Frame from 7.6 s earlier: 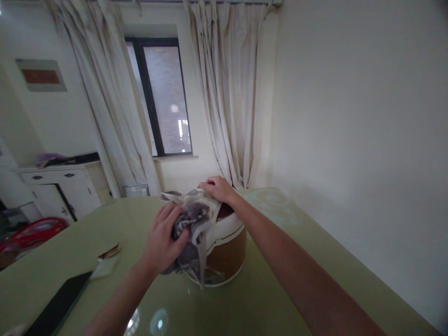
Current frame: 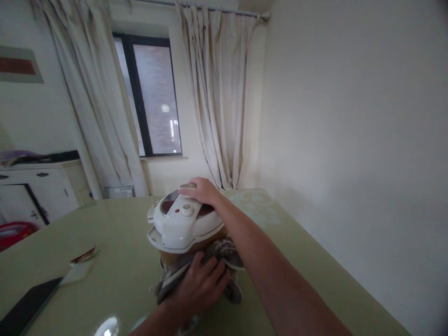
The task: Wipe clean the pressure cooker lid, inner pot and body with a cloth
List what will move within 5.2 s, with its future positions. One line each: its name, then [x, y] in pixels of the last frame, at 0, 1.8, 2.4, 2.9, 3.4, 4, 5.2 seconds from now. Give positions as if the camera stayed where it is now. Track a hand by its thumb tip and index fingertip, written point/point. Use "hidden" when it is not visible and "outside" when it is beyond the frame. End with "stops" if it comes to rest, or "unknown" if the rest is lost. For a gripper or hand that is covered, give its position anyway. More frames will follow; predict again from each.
white and gold pressure cooker: [192, 233] [194, 233] [191, 229] [192, 230] [196, 233] [198, 232] [209, 226]
gray patterned cloth: [203, 266] [196, 207] [198, 219] [200, 231] [155, 245] [163, 247] [201, 293]
left hand: [223, 278]/[228, 272] [228, 204]/[223, 199] unknown
right hand: [177, 192]/[187, 191] [191, 184]/[186, 183] unknown

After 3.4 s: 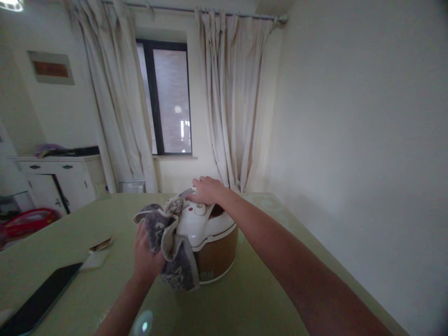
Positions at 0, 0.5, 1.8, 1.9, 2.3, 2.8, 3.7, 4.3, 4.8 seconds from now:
white and gold pressure cooker: [204, 233] [207, 232] [218, 227] [219, 226] [220, 227] [220, 227] [217, 225] stops
gray patterned cloth: [168, 241] [176, 244] [210, 293] [190, 277] [177, 232] [189, 228] [232, 252] [193, 256] [230, 273]
left hand: [168, 234]/[168, 226] [176, 243]/[175, 239] [207, 289]/[202, 279] [177, 255]/[173, 258] [176, 215]/[178, 216] [192, 199]/[193, 204] [243, 262]/[244, 246] [180, 231]/[181, 222] [228, 277]/[241, 271]
right hand: [183, 197]/[193, 187] [191, 191]/[196, 189] unknown

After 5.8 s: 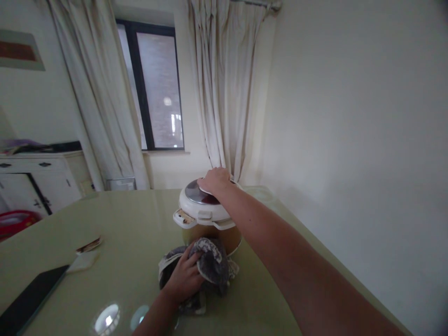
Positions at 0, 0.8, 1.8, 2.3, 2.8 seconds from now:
white and gold pressure cooker: [210, 218] [211, 218] [188, 224] [191, 228] [194, 234]
gray patterned cloth: [203, 267] [176, 262] [153, 263] [154, 264] [149, 244]
left hand: [204, 267]/[207, 273] [174, 251]/[175, 234] [138, 243]/[136, 240] [143, 245]/[144, 240] [153, 198]/[154, 201]
right hand: [198, 179]/[210, 177] [200, 178]/[212, 175] [178, 184]/[184, 179] [183, 189]/[187, 184] [187, 178]/[183, 184]

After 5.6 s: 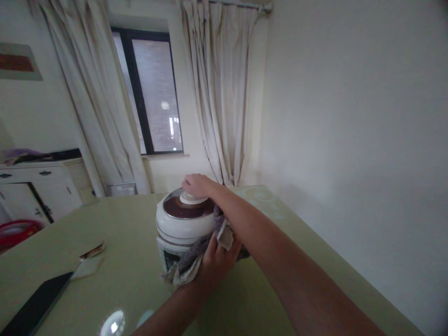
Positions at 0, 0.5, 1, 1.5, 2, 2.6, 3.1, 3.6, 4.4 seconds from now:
white and gold pressure cooker: [189, 233] [192, 233] [194, 235] [208, 237] [194, 235] [190, 229] [198, 233] [212, 234] [196, 234]
gray patterned cloth: [204, 248] [206, 261] [207, 273] [181, 240] [201, 244] [212, 237] [159, 235] [185, 235] [217, 272]
right hand: [181, 183]/[185, 187] [182, 183]/[186, 188] [181, 183]/[186, 188] [182, 185]/[184, 189] [179, 186]/[188, 191] [177, 194]/[184, 190] [177, 174]/[178, 183] [181, 168]/[178, 178] [181, 190]/[183, 187]

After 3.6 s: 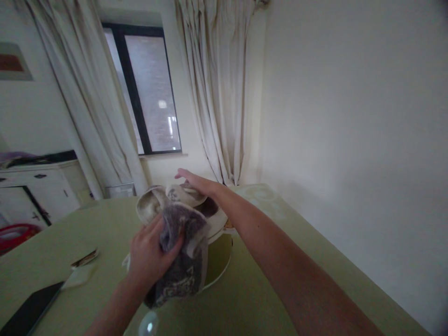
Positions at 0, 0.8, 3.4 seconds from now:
white and gold pressure cooker: [209, 239] [192, 239] [191, 240]
gray patterned cloth: [178, 243] [215, 280] [156, 264]
left hand: [178, 229]/[175, 220] [237, 284]/[240, 280] [163, 245]/[157, 238]
right hand: [174, 170]/[172, 180] [175, 193]/[177, 189] [175, 193]/[176, 189]

